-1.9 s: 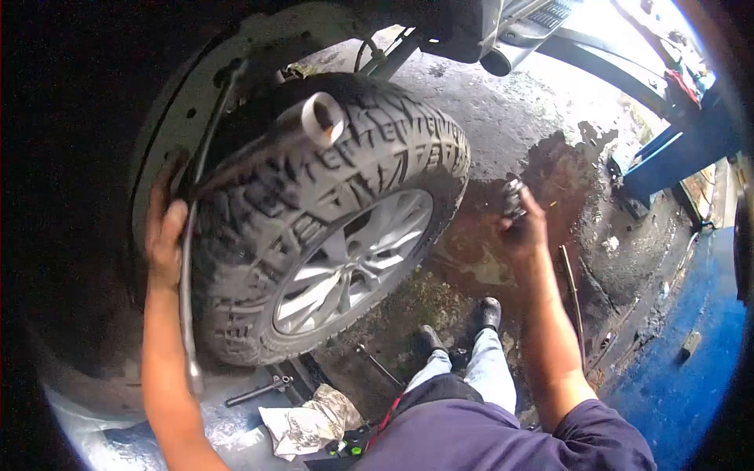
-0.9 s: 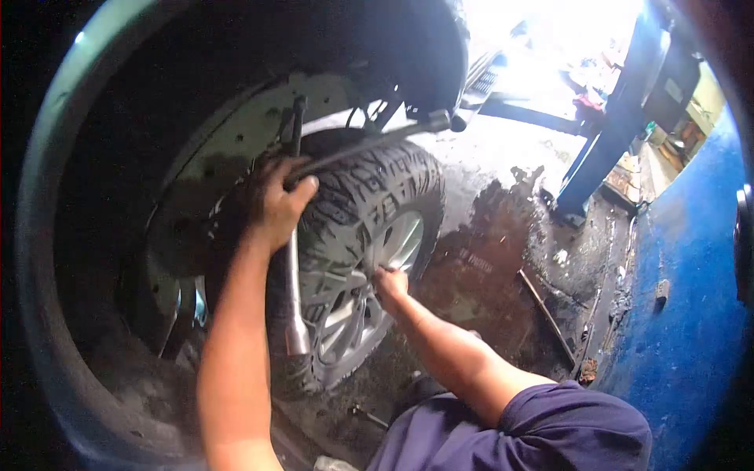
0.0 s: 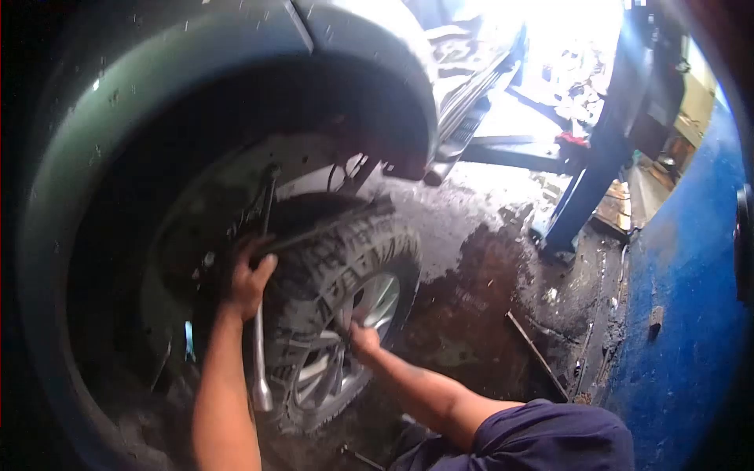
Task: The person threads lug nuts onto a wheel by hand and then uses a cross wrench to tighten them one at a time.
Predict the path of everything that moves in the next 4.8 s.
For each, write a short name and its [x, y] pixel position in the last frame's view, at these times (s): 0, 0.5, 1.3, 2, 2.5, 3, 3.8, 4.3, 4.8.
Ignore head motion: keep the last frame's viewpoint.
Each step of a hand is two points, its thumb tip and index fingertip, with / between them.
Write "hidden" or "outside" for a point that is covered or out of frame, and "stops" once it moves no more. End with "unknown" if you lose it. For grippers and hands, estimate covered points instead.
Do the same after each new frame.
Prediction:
handful of metal lug nuts: [352, 332] [351, 333] [353, 335] [341, 362] [339, 361] [336, 366] [336, 368] [339, 370] [367, 362]
right hand: [350, 321]/[355, 336] [350, 322]/[348, 331] [350, 325]/[346, 329] [337, 359]/[339, 359] [334, 361]/[336, 360] [335, 358]/[336, 367] [333, 360]/[327, 363] [336, 357]/[333, 365] [371, 353]/[367, 355]

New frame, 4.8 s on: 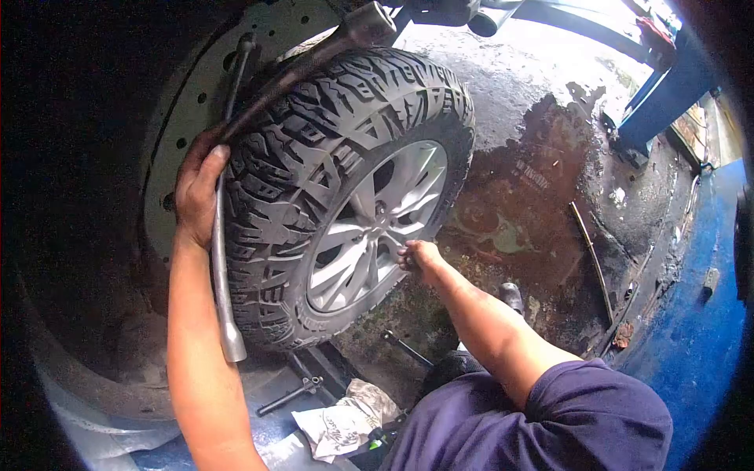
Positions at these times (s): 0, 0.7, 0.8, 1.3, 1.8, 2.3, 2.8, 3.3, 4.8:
handful of metal lug nuts: [404, 253] [385, 246] [384, 243] [383, 243] [384, 245] [384, 243] [383, 243] [404, 245] [402, 207]
right hand: [409, 242]/[405, 244] [381, 244]/[386, 242] [377, 241]/[383, 241] [380, 240]/[381, 245] [381, 240]/[381, 248] [380, 241]/[377, 251] [381, 240]/[380, 248] [402, 238]/[403, 237] [401, 203]/[403, 205]

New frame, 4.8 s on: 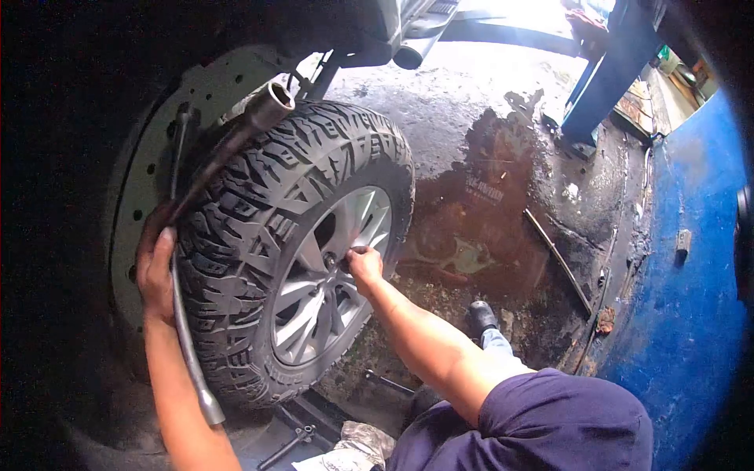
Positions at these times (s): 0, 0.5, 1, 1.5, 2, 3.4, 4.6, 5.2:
steel cross lug wrench: [172, 219] [171, 218] [171, 220] [171, 221] [172, 220] [501, 298] [422, 290] [428, 287]
left hand: [164, 230]/[173, 207] [166, 229]/[173, 206] [165, 230]/[174, 206] [166, 229]/[174, 205] [171, 231]/[174, 204] [512, 321]/[495, 294] [342, 390]/[347, 376] [392, 370]/[406, 364]
right hand: [350, 250]/[353, 251] [348, 251]/[343, 258] [349, 246]/[340, 250] [350, 247]/[342, 252] [347, 255]/[346, 262] [537, 335]/[548, 334] [457, 325]/[465, 315] [461, 313]/[469, 304]

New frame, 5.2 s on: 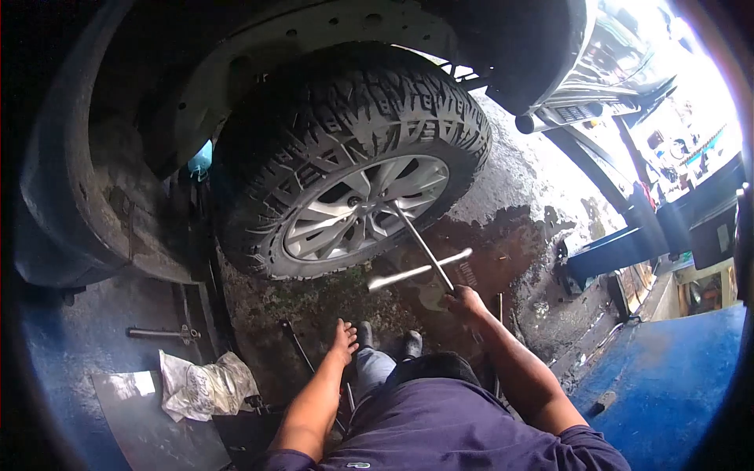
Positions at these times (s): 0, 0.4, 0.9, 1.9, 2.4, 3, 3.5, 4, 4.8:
left hand: [342, 318]/[352, 323] [362, 299]/[376, 299] [356, 305]/[370, 288] [376, 331]/[385, 335] [405, 293]/[394, 288] [273, 221]/[306, 207] [319, 310]/[326, 311] [351, 307]/[362, 312] [396, 296]/[387, 296]
right hand: [445, 299]/[451, 299] [450, 296]/[454, 294] [449, 286]/[452, 286] [449, 277]/[449, 276] [447, 275]/[450, 274] [465, 295]/[468, 296] [456, 291]/[459, 291] [438, 287]/[438, 300] [439, 290]/[440, 298]

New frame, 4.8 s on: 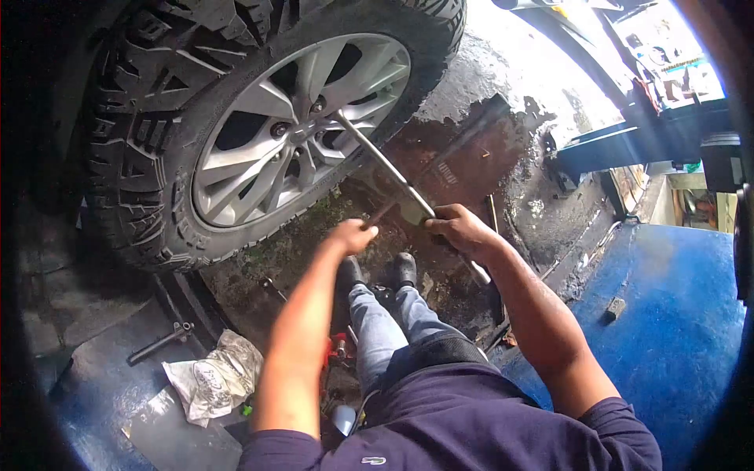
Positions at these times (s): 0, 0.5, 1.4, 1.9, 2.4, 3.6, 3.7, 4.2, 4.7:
steel cross lug wrench: [406, 188] [403, 191] [395, 193] [387, 249] [346, 244] [364, 250] [362, 248] [359, 264] [334, 247]
left hand: [371, 236]/[361, 237] [307, 256]/[306, 247] [539, 267]/[536, 215] [339, 289]/[339, 287] [413, 320]/[426, 327] [414, 292]/[427, 302] [412, 292]/[425, 302] [410, 292]/[419, 292] [386, 302]/[398, 310]
right hand: [428, 225]/[431, 233] [414, 222]/[418, 224] [401, 213]/[400, 219] [388, 262]/[394, 266] [362, 258]/[374, 255] [511, 310]/[513, 301] [513, 309]/[516, 297] [307, 342]/[294, 324] [476, 278]/[477, 268]

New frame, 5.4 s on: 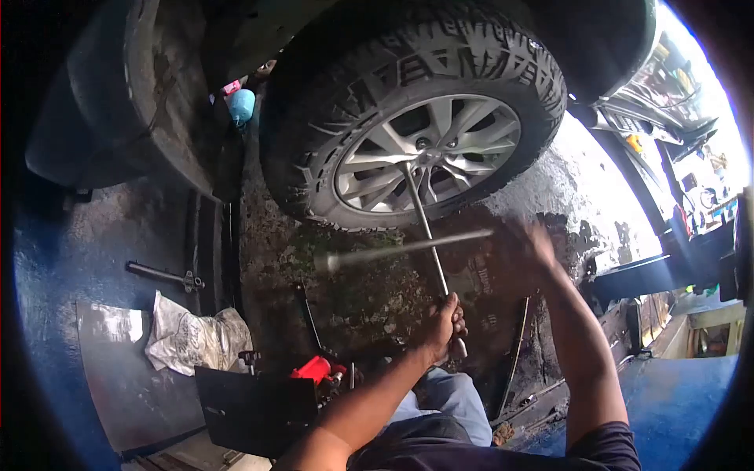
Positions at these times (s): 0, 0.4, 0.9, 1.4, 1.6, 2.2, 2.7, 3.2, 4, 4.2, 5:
steel cross lug wrench: [431, 243] [429, 246] [440, 230] [435, 243] [433, 242] [436, 250] [433, 235] [441, 238] [435, 243] [449, 239] [436, 242]
left hand: [452, 292]/[455, 306] [449, 289]/[452, 299] [457, 315]/[459, 328] [462, 305]/[464, 322] [461, 304]/[464, 320] [456, 305]/[460, 318] [456, 299]/[458, 313] [465, 296]/[467, 308] [458, 300]/[461, 304] [458, 297]/[461, 304] [456, 293]/[458, 300]
right hand: [505, 258]/[505, 237] [521, 210]/[532, 174] [386, 235]/[385, 231] [557, 244]/[560, 233] [515, 232]/[519, 198] [473, 234]/[454, 194] [541, 273]/[546, 258] [434, 235]/[412, 207] [383, 272]/[363, 251] [399, 249]/[387, 238] [400, 254]/[371, 231]

